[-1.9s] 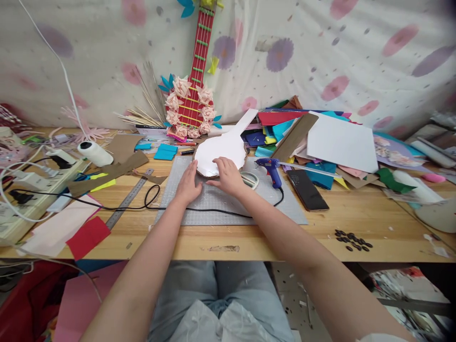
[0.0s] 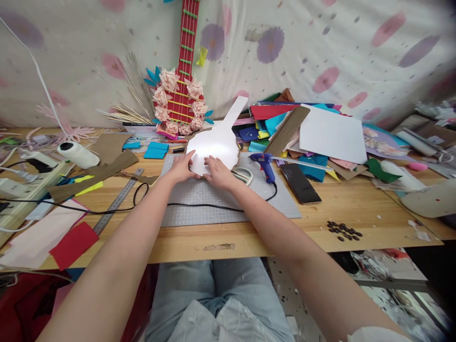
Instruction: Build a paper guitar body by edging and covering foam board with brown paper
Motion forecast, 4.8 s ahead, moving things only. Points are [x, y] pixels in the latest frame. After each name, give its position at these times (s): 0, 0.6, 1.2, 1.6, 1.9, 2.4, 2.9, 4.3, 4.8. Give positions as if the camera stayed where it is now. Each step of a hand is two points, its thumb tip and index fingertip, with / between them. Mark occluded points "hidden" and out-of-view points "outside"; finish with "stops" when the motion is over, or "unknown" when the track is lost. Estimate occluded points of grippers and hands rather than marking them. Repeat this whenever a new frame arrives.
left hand: [199, 177]/[196, 151] [196, 178]/[196, 159] [190, 186]/[200, 169] [190, 186]/[201, 167] [190, 187]/[201, 166] [191, 187]/[202, 168] [191, 186]/[203, 167] [187, 182]/[196, 165] [170, 167]/[169, 163]

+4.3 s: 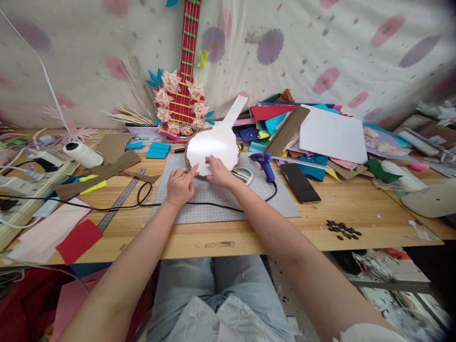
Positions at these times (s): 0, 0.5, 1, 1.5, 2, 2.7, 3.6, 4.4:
long brown paper strip: [103, 172] [103, 172] [103, 173] [114, 176] [141, 183] [141, 182] hidden [134, 186]
left hand: [188, 182]/[197, 164] [171, 167]/[171, 163] [152, 181]/[144, 179] [173, 177]/[167, 176] [200, 177]/[191, 162] [203, 176]/[189, 153] unknown
right hand: [210, 176]/[204, 163] [211, 170]/[206, 162] [211, 171]/[206, 164] [211, 171]/[206, 165] [210, 172]/[205, 166] [205, 170]/[204, 163] [234, 157]/[247, 143] [226, 161]/[233, 154]

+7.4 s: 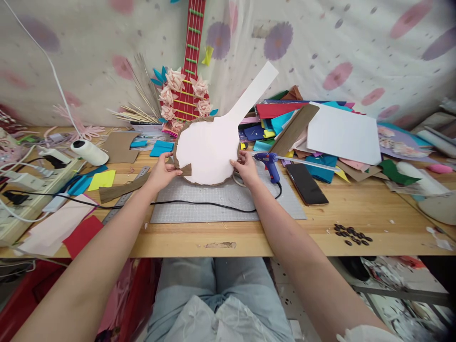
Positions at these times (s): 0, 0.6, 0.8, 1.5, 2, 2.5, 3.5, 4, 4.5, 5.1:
white guitar-shaped foam board with brown edging: [209, 147] [209, 149] [207, 150] [209, 150] [208, 151] [204, 153] [191, 155] stops
blue hot glue gun: [269, 163] [269, 163] [269, 163] [269, 163] [269, 163] [269, 163] [273, 153] [212, 155] [207, 156] [216, 157]
long brown paper strip: [134, 185] [149, 173] [147, 171] [143, 170] [138, 175] stops
left hand: [183, 172]/[173, 154] [166, 161]/[164, 157] [151, 151]/[151, 149] [127, 154]/[116, 147] [177, 163]/[174, 166] [168, 164]/[173, 167] [170, 166]/[167, 173] [163, 166]/[166, 164] [172, 171]/[174, 166] [172, 171]/[174, 165]
right hand: [229, 160]/[237, 153] [230, 160]/[239, 153] [228, 161]/[238, 154] [228, 161]/[239, 156] [228, 162]/[239, 157] [230, 157]/[233, 155] [261, 155]/[264, 157] [210, 167]/[218, 167] [205, 168]/[214, 168] [215, 169]/[226, 168]

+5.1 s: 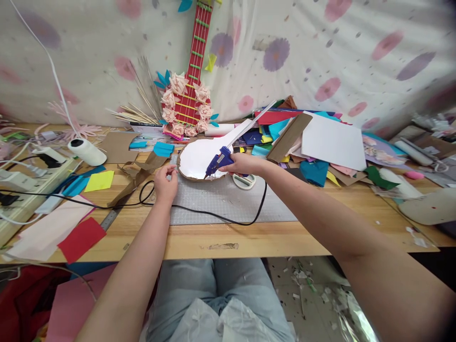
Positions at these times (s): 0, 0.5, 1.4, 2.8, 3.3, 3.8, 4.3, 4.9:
white guitar-shaped foam board with brown edging: [202, 156] [202, 156] [202, 156] [214, 157] stops
blue hot glue gun: [219, 160] [229, 160] hidden [267, 165] stops
left hand: [174, 172]/[176, 167] [174, 172]/[176, 166] [176, 173]/[180, 165] [204, 184]/[201, 164] [204, 184]/[202, 164] [201, 178]/[200, 162] [202, 183]/[199, 163] [199, 177]/[197, 161]

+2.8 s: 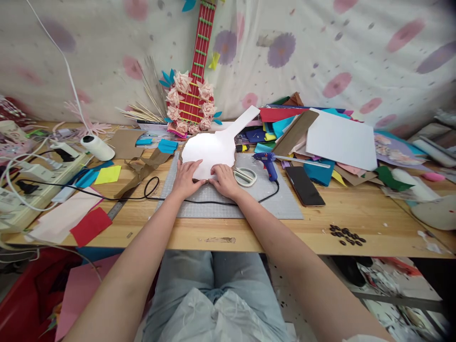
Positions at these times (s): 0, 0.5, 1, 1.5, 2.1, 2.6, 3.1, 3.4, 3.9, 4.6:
left hand: [206, 180]/[203, 161] [205, 180]/[204, 161] [202, 174]/[201, 158] [203, 179]/[201, 159] [200, 173]/[199, 158] [193, 169]/[192, 173] [198, 179]/[197, 170] [197, 179]/[197, 169] [198, 175]/[197, 167] [199, 177]/[197, 165]
right hand: [211, 178]/[211, 175] [212, 178]/[210, 177] [210, 175]/[210, 173] [207, 179]/[209, 174] [215, 167]/[214, 174] [200, 176]/[207, 173] [205, 171]/[207, 172] [210, 167]/[212, 175] stops

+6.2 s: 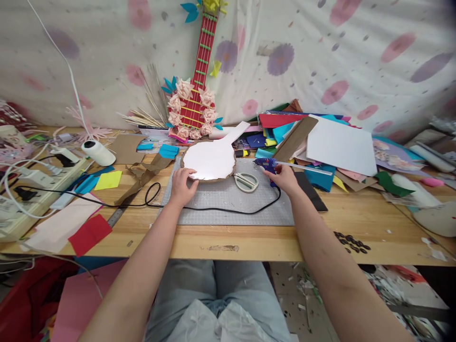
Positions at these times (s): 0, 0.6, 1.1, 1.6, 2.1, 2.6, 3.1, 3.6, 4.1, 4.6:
blue hot glue gun: hidden [237, 156] [220, 160] [214, 160] [213, 160] [213, 160] [214, 160] [218, 159] [278, 159] [269, 167]
left hand: [197, 181]/[197, 177] [200, 184]/[200, 180] [200, 183]/[200, 181] [188, 180]/[187, 173] [184, 178]/[184, 173] [184, 178]/[184, 173] [184, 178]/[184, 174] [186, 179]/[185, 173] [183, 179]/[180, 171] [187, 175]/[184, 164]

